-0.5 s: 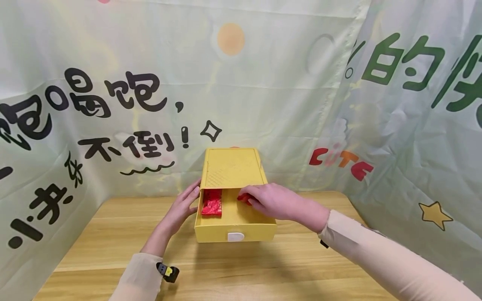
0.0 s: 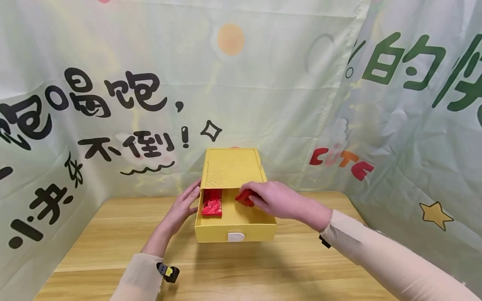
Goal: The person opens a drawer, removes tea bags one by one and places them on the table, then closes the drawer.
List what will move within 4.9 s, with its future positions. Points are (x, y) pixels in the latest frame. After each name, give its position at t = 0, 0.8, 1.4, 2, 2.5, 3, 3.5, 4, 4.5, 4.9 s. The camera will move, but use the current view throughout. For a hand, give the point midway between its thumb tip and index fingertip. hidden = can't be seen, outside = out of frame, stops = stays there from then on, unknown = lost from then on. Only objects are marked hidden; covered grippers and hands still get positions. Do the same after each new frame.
red foil tea bag: (246, 197) (247, 195) (253, 190) (262, 184) (270, 180) (279, 179) (289, 182) (296, 185) (298, 190) (297, 194)
right hand: (249, 198) (252, 193) (257, 188) (269, 181) (282, 177) (295, 177) (304, 183) (308, 187) (311, 191) (310, 198)

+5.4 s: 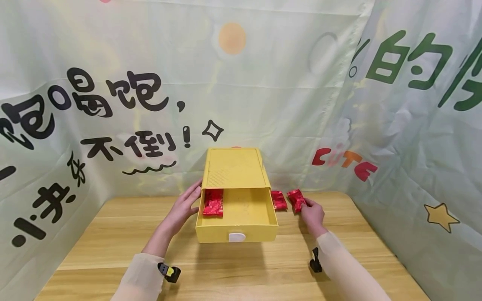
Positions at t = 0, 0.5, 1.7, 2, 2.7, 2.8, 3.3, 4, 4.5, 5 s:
red foil tea bag: (297, 200) (295, 199) (289, 198) (286, 196) stops
right hand: (309, 202) (306, 203) (305, 201) (307, 198) (305, 184) (303, 183) (288, 180) (257, 186) (239, 194) (224, 204)

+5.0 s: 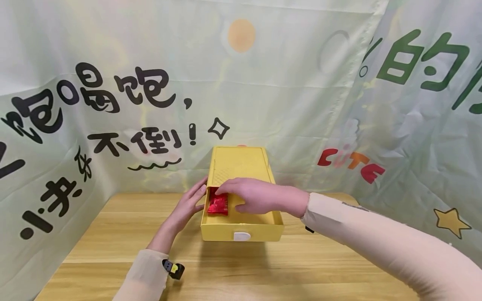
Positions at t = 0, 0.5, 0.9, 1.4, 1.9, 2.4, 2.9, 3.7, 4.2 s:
red foil tea bag: (218, 202) (218, 204) (218, 205) (218, 207) (218, 209) (222, 212) (224, 213) (228, 213) (231, 214)
right hand: (230, 203) (225, 210) (223, 207) (221, 206) (222, 207) (227, 210) (230, 211) (233, 215) (237, 215)

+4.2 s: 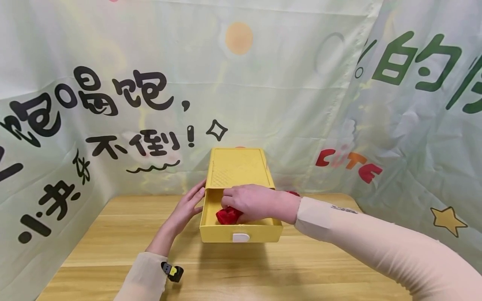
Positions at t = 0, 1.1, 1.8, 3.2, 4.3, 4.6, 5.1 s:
red foil tea bag: (230, 215) (238, 208) (252, 195) (283, 180) (304, 197) (308, 198) (313, 198)
right hand: (235, 216) (240, 208) (255, 192) (291, 177) (311, 192) (316, 193) (322, 194)

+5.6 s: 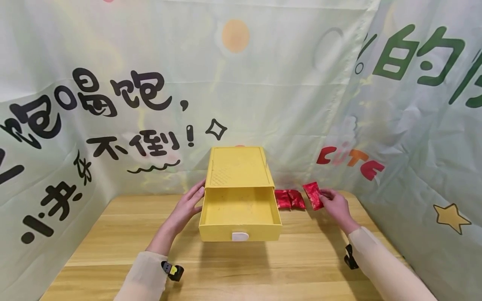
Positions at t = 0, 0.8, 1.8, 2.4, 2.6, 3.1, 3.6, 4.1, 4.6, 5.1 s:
right hand: (325, 194) (322, 199) (319, 200) (322, 195) (319, 191) (309, 185) (301, 189) (296, 198) (283, 209) (259, 237)

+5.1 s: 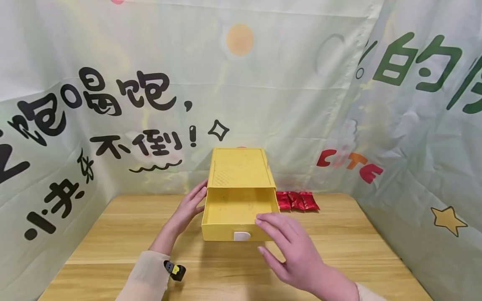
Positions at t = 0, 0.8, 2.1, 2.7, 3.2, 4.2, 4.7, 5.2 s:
yellow plastic drawer with white handle: (242, 217) (242, 217) (242, 214) (242, 210) (242, 206) (242, 201) stops
right hand: (262, 236) (241, 245) (240, 235) (239, 228) (239, 221) (240, 209) (240, 205) (241, 202)

